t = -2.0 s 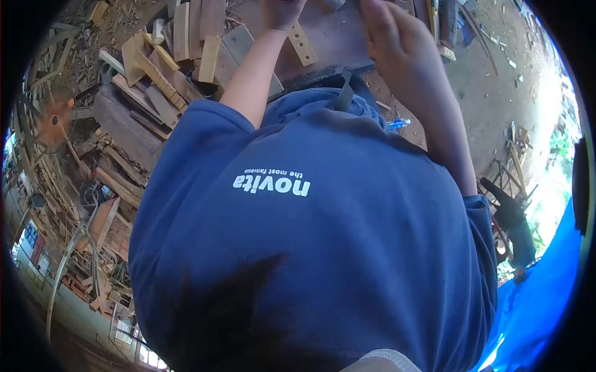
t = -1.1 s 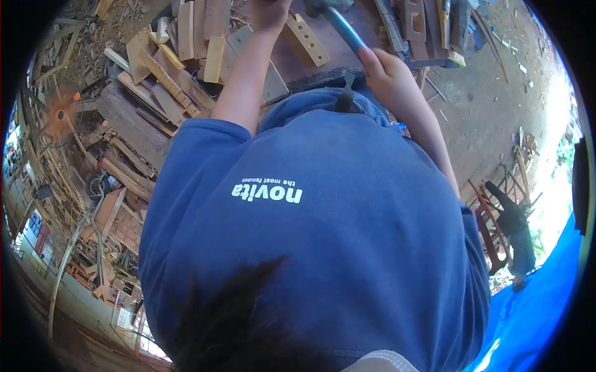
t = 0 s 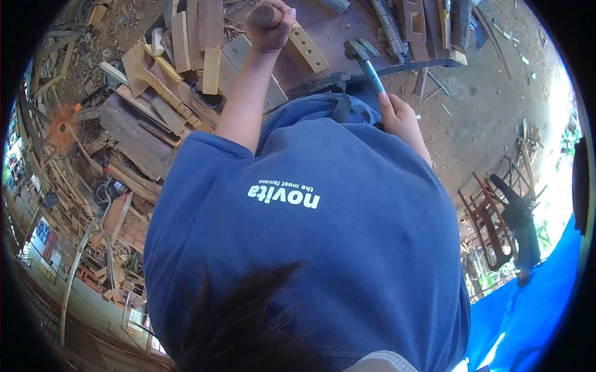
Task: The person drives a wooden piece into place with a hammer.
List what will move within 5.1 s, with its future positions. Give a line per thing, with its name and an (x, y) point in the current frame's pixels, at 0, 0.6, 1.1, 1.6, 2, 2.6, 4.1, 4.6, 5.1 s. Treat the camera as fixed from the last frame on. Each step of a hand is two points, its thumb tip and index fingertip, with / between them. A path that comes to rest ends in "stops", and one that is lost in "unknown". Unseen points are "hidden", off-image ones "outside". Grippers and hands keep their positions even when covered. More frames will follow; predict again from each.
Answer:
claw hammer with blue handle: (370, 72) (369, 71) (367, 74) (364, 73) (368, 46) (341, 32) (420, 57) (351, 49) (400, 73)
wooden-handled chisel: (266, 16) (288, 9) (271, 7) (280, 11) (295, 17) (292, 17) (302, 28) stops
left hand: (291, 13)/(283, 10) (311, 24)/(307, 19) (297, 13)/(292, 13) (298, 18)/(297, 14) (313, 12)/(309, 16) (303, 21)/(301, 14) (312, 36)/(303, 25) (313, 33)/(300, 26) (312, 32)/(298, 26)
right hand: (381, 93)/(382, 110) (381, 91)/(383, 111) (380, 91)/(382, 110) (379, 93)/(381, 111) (375, 91)/(374, 102) (356, 74)/(367, 80) (391, 110)/(378, 103) (357, 90)/(361, 106) (392, 108)/(368, 109)

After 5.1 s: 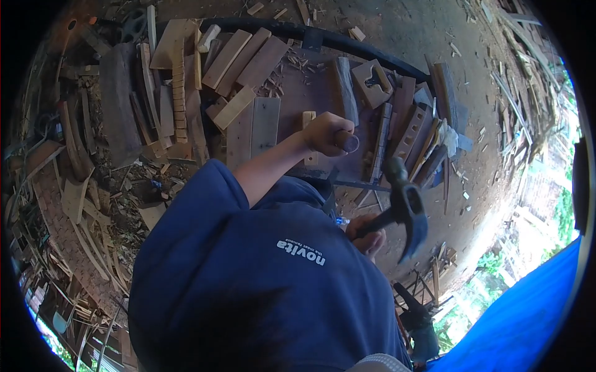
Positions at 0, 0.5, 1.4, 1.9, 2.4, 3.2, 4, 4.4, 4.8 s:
claw hammer with blue handle: (396, 212) (367, 179) (380, 171) (380, 199) (368, 204) (378, 227) (350, 217) (363, 235) (377, 212)
wooden-handled chisel: (344, 140) (345, 136) (352, 120) (345, 151) (337, 156) (338, 163) (332, 174) (336, 165) (332, 185)
left hand: (350, 149)/(343, 139) (353, 146)/(348, 132) (361, 132)/(355, 117) (352, 157)/(347, 144) (346, 165)/(340, 153) (343, 167)/(338, 159) (335, 176)/(336, 168) (342, 171)/(337, 160) (333, 185)/(335, 180)
right hand: (384, 231)/(362, 223) (362, 201)/(356, 194) (377, 181)/(368, 184) (362, 206)/(360, 205) (349, 230)/(349, 231) (352, 230)/(349, 235) (349, 238)/(343, 241) (343, 239)/(338, 244) (369, 234)/(353, 244)

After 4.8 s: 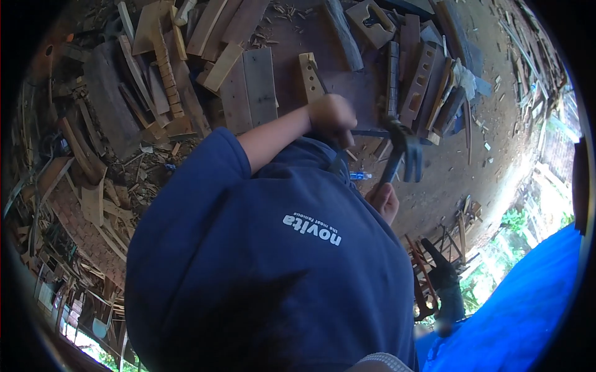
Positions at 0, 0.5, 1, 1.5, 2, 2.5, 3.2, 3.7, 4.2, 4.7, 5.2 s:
claw hammer with blue handle: (396, 158) (394, 152) (342, 129) (339, 119) (339, 107) stops
wooden-handled chisel: (341, 132) (317, 35) (315, 43) (316, 45) (322, 51) (313, 38) (319, 47) (308, 22) (310, 35) (315, 36) (305, 35)
light wooden block with round holes: (311, 77) (312, 83) (313, 83) (322, 79) (330, 80) stops
left hand: (343, 132)/(344, 126) (322, 49)/(306, 37) (315, 62)/(308, 53) (312, 59)/(305, 51) (318, 64)/(314, 48) (312, 50)/(307, 43) (318, 60)/(316, 43) (326, 23)/(319, 25) (327, 37)/(322, 37) (331, 34)/(326, 38) (322, 30)/(315, 36)
right hand: (388, 183)/(372, 197) (396, 171)/(378, 184) (357, 142)/(351, 161) (356, 127)/(353, 144) (358, 114)/(358, 130) (355, 115)/(357, 131) (354, 116)/(355, 132) (346, 117)/(348, 134) stops

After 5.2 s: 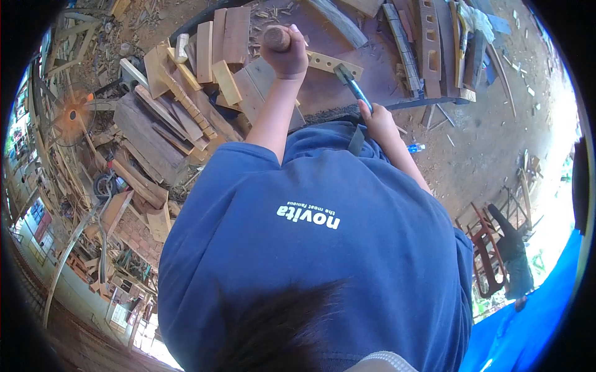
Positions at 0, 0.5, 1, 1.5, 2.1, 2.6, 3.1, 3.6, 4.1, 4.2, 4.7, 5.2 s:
claw hammer with blue handle: (355, 88) (387, 38) (356, 58) (369, 78) (403, 91) (393, 91) (390, 82) stops
wooden-handled chisel: (277, 39) (301, 43) (317, 49) (321, 56) (303, 56) (235, 58) (236, 81) stops
light wooden block with round holes: (332, 65) (332, 65) (332, 65) (332, 65) (332, 65) (332, 65) (332, 65) (316, 66) (303, 50) (297, 53) (290, 64) (283, 59)
long thin saw blade: hidden hidden hidden hidden hidden hidden hidden hidden outside outside (412, 57) (326, 68)
flat notched wooden slat: (460, 52) (460, 52) (460, 52) (460, 52) (460, 52) (460, 52) (460, 52) (460, 52) (452, 22) (425, 9) (420, 35) (420, 35)
left hand: (292, 27)/(289, 34) (316, 33)/(310, 37) (329, 38)/(317, 38) (337, 48)/(323, 47) (320, 45)/(312, 50) (244, 57)/(235, 64) (300, 59)/(285, 59) (325, 64)/(302, 64) (308, 63)/(293, 45) (300, 68)/(287, 50) (295, 73)/(276, 58) (280, 62)/(272, 61)
right hand: (359, 101)/(368, 116) (400, 78)/(385, 103) (364, 119)/(372, 139) (367, 131)/(367, 146) (408, 138)/(398, 156) (396, 110)/(400, 120) (420, 42)/(423, 48) outside outside unknown

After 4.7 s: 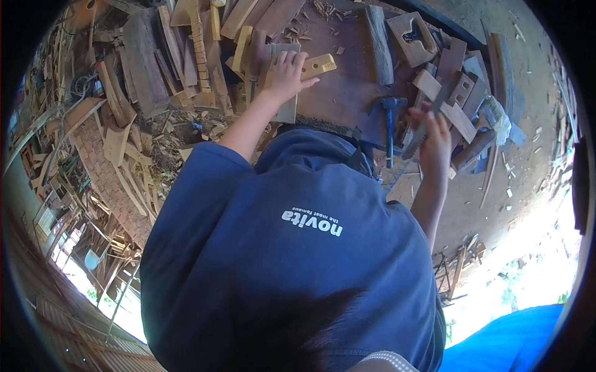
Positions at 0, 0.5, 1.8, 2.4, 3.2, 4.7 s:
long thin saw blade: (424, 128) (347, 95) (323, 65) (329, 81) (329, 87) (329, 95)
left hand: (314, 77)/(306, 54) (307, 61)/(301, 55) (307, 59)/(300, 58) (306, 59)/(300, 57) (317, 83)/(301, 68) (306, 82)/(300, 63)
right hand: (431, 113)/(424, 103) (358, 138)/(362, 129) (331, 102)/(333, 93) (338, 120)/(338, 113) (338, 124)/(340, 118) (331, 119)/(334, 111)

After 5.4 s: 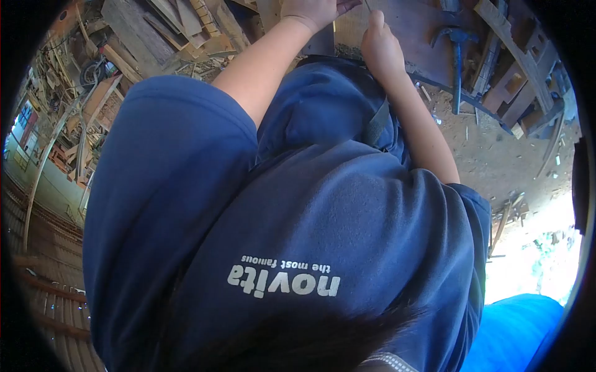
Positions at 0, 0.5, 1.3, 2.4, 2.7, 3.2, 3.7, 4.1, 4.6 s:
light wooden block with round holes: hidden outside outside outside outside outside (362, 4) outside outside
long thin saw blade: (368, 6) (366, 5) outside outside outside outside (378, 6) (395, 5) (413, 11)
left hand: (344, 1)/outside outside (354, 4)/outside (353, 5)/outside (351, 3)/outside (349, 4)/outside (357, 9)/outside (368, 2)/outside outside
right hand: (371, 31)/(375, 20) (369, 41)/(374, 33) (372, 43)/(377, 32) (380, 63)/(391, 51) (373, 43)/(379, 33) (375, 42)/(379, 28) (390, 67)/(395, 55) (407, 54)/(409, 48) (415, 48)/(419, 40)

